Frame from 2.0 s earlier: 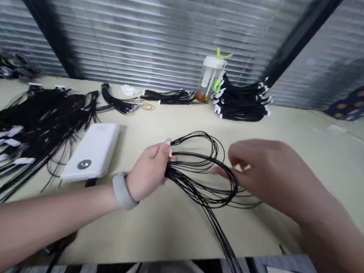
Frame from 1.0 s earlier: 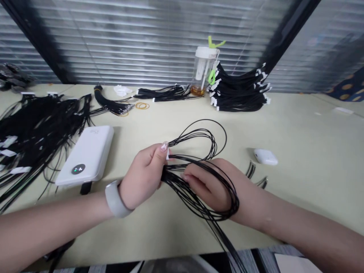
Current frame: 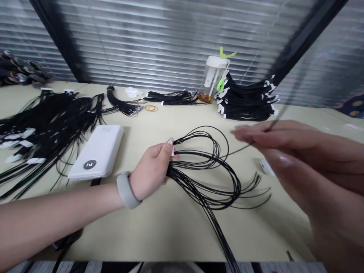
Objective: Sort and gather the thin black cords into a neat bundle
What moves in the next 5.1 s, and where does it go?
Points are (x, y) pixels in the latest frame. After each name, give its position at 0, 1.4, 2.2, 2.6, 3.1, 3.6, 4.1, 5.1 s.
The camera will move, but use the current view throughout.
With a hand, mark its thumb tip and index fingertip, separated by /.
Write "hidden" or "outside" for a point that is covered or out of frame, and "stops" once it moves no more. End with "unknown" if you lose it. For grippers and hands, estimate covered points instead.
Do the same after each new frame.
looped bundle of thin black cords with white connector: (199, 173) (206, 192) (205, 199) (206, 198) (202, 179) (204, 179) (207, 182) (205, 189)
left hand: (178, 142)/(175, 158) (186, 153)/(184, 172) (188, 156)/(182, 177) (188, 154)/(182, 174) (181, 145)/(179, 162) (183, 147)/(179, 165) (182, 148)/(181, 165) (186, 150)/(183, 168)
right hand: (268, 149)/(254, 142) (200, 160)/(197, 166) (200, 169)/(201, 174) (198, 169)/(195, 170) (200, 185)/(214, 198) (207, 184)/(207, 192) (282, 120)/(263, 115) (206, 166)/(209, 177)

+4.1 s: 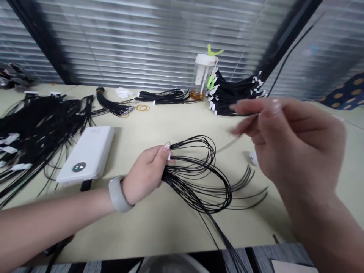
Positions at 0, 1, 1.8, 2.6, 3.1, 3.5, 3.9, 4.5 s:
looped bundle of thin black cords with white connector: (195, 176) (195, 183) (195, 185) (193, 192) (192, 169) (192, 172) (196, 179) (197, 180)
left hand: (172, 145)/(172, 162) (175, 147)/(174, 165) (177, 149)/(176, 169) (179, 156)/(177, 175) (169, 144)/(168, 160) (169, 143)/(170, 159) (171, 147)/(169, 165) (174, 148)/(171, 166)
right hand: (257, 112)/(242, 109) (195, 161)/(198, 172) (197, 160)/(201, 172) (184, 163)/(187, 173) (195, 156)/(208, 145) (193, 174)/(208, 188) (180, 179)/(189, 190) (187, 178)/(185, 186)

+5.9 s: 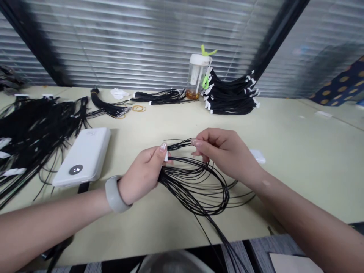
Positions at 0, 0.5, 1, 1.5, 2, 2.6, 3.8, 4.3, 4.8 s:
looped bundle of thin black cords with white connector: (192, 177) (193, 179) (193, 179) (192, 179) (192, 180) (193, 187) (189, 169) (191, 173) (193, 175)
left hand: (170, 146)/(169, 163) (171, 147)/(171, 163) (171, 147)/(171, 163) (171, 148)/(171, 163) (172, 146)/(171, 163) (175, 151)/(173, 170) (168, 142)/(165, 161) (169, 144)/(167, 162) (170, 147)/(167, 166)
right hand: (194, 142)/(197, 150) (193, 147)/(194, 153) (192, 146)/(193, 152) (193, 148)/(193, 153) (194, 149)/(192, 154) (185, 159)/(184, 167) (191, 172)/(210, 179) (175, 173)/(189, 184) (175, 176)/(187, 188)

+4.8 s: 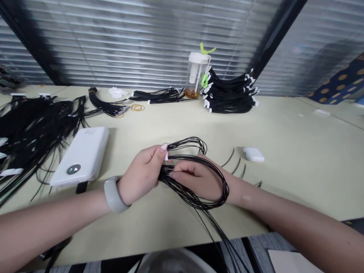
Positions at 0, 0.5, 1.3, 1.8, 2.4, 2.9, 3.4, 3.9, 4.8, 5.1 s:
looped bundle of thin black cords with white connector: (191, 174) (191, 174) (192, 172) (192, 177) (192, 187) (186, 160) (188, 169) (188, 172) (192, 179) (193, 178)
left hand: (169, 146)/(166, 164) (170, 146)/(166, 165) (170, 144)/(169, 161) (170, 145)/(168, 163) (174, 149)/(173, 167) (163, 138)/(161, 154) (164, 142)/(165, 158) (163, 141)/(165, 157) (164, 151)/(166, 167) (165, 148)/(167, 164)
right hand: (174, 175)/(186, 186) (177, 174)/(185, 187) (234, 122)/(227, 115) (194, 152)/(194, 158) (184, 156)/(187, 168) (194, 154)/(202, 141) (195, 167)/(206, 181) (199, 174)/(202, 184) (183, 180)/(192, 190) (182, 177)/(194, 189)

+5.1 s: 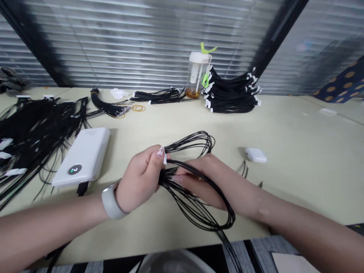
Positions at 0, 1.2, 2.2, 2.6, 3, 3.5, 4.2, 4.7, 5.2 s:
looped bundle of thin black cords with white connector: (192, 179) (191, 171) (193, 187) (193, 188) (193, 191) (186, 165) (190, 174) (189, 175) (190, 180)
left hand: (164, 149)/(167, 165) (164, 143)/(166, 158) (171, 148)/(169, 167) (171, 147)/(169, 169) (172, 150)/(169, 172) (160, 142)/(161, 159) (164, 142)/(163, 162) (165, 143)/(166, 163) (168, 147)/(168, 167)
right hand: (182, 178)/(193, 190) (248, 120)/(247, 85) (187, 154)/(186, 160) (188, 159)/(186, 163) (184, 161)/(182, 163) (196, 172)/(216, 182) (193, 166)/(195, 174) (226, 123)/(218, 113) (193, 152)/(193, 156)

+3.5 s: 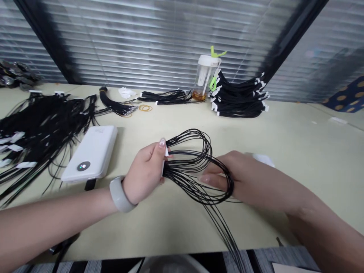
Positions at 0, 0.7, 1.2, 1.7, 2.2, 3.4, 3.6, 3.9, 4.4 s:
looped bundle of thin black cords with white connector: (195, 168) (198, 177) (197, 178) (198, 184) (198, 189) (198, 196) (198, 195) (198, 187) (195, 170)
left hand: (169, 143)/(169, 161) (174, 144)/(171, 164) (175, 145)/(174, 165) (178, 149)/(176, 169) (178, 152)/(176, 171) (181, 158)/(177, 176) (181, 156)/(179, 175) (179, 151)/(176, 170) (170, 141)/(169, 160)
right hand: (205, 176)/(225, 187) (202, 170)/(204, 178) (238, 128)/(230, 118) (202, 155)/(202, 160) (198, 158)/(200, 168) (189, 167)/(189, 176) (191, 166)/(188, 174) (192, 159)/(192, 164) (206, 170)/(236, 184)

